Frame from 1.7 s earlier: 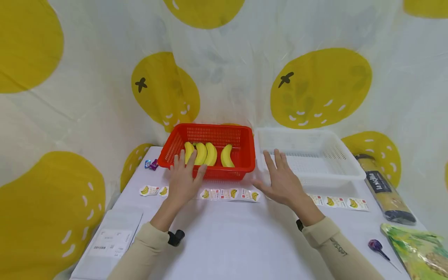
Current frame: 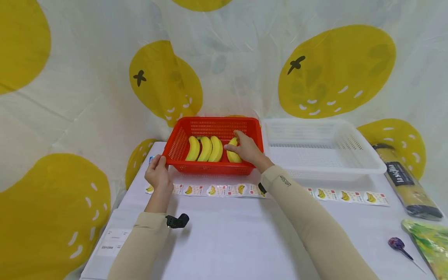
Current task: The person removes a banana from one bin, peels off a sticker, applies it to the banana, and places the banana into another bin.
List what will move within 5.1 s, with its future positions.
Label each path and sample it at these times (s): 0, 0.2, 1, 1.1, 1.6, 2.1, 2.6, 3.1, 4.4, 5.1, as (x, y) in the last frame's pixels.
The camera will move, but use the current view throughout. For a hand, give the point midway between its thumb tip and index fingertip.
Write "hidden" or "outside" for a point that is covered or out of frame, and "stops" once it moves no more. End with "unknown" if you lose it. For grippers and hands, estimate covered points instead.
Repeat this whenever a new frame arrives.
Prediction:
yellow banana: (232, 151) (232, 151) (231, 150) (231, 150) (229, 150) (227, 148) (225, 140) (223, 135) (241, 192) (241, 224)
right hand: (234, 139) (233, 141) (234, 152) (234, 154) (233, 155) (232, 151) (231, 140) (228, 133) (250, 199) (252, 231)

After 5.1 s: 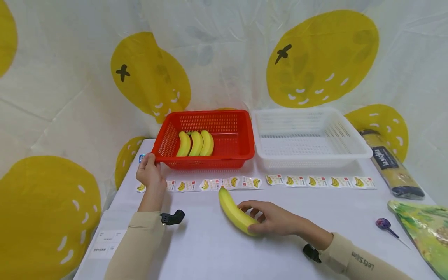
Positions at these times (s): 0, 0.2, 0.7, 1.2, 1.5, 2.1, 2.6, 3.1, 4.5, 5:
yellow banana: (235, 215) (235, 216) (234, 218) (235, 219) (234, 219) (234, 218) (234, 218) (234, 219) (235, 225) (235, 225)
banana-print sticker: (142, 187) (142, 187) (142, 187) (142, 187) (142, 187) (147, 186) (146, 186) (147, 182) (210, 174) (209, 173)
strip of banana stickers: (200, 185) (200, 185) (200, 185) (200, 185) (200, 185) (201, 185) (201, 185) (202, 186) (216, 186) (216, 187)
left hand: (153, 152) (153, 152) (150, 153) (132, 174) (136, 183) (141, 186) (142, 186) (143, 179) (215, 172) (206, 169)
right hand: (246, 221) (247, 223) (248, 225) (248, 224) (248, 224) (248, 224) (248, 224) (248, 221) (222, 175) (222, 173)

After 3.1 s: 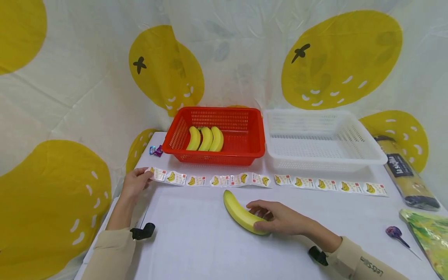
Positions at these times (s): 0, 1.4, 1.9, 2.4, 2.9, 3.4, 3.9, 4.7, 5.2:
banana-print sticker: (157, 173) (218, 170) (218, 169) (214, 167) (213, 167) (215, 167) (230, 177) (239, 192) (244, 203)
strip of banana stickers: (209, 181) (224, 182) (224, 183) (223, 184) (221, 184) (217, 183) (206, 182) stops
left hand: (153, 171) (224, 167) (216, 165) (221, 176) (217, 175) (209, 171) (171, 163) (151, 177) (210, 181)
right hand: (255, 219) (231, 171) (231, 170) (228, 168) (227, 168) (230, 168) (243, 177) (252, 193) (257, 203)

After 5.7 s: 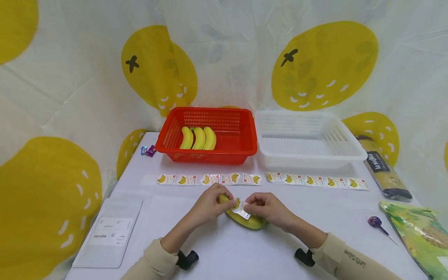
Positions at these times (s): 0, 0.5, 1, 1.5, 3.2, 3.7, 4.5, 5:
yellow banana: (241, 218) (241, 216) (240, 217) (240, 216) (239, 214) (239, 214) (250, 200) (297, 126)
banana-print sticker: (242, 208) (240, 208) (240, 209) (240, 209) (239, 210) (238, 211) (247, 196) (295, 120)
left hand: (239, 204) (237, 203) (237, 203) (235, 203) (235, 204) (234, 204) (245, 183) (289, 116)
right hand: (249, 210) (247, 209) (247, 213) (250, 216) (348, 153) unknown

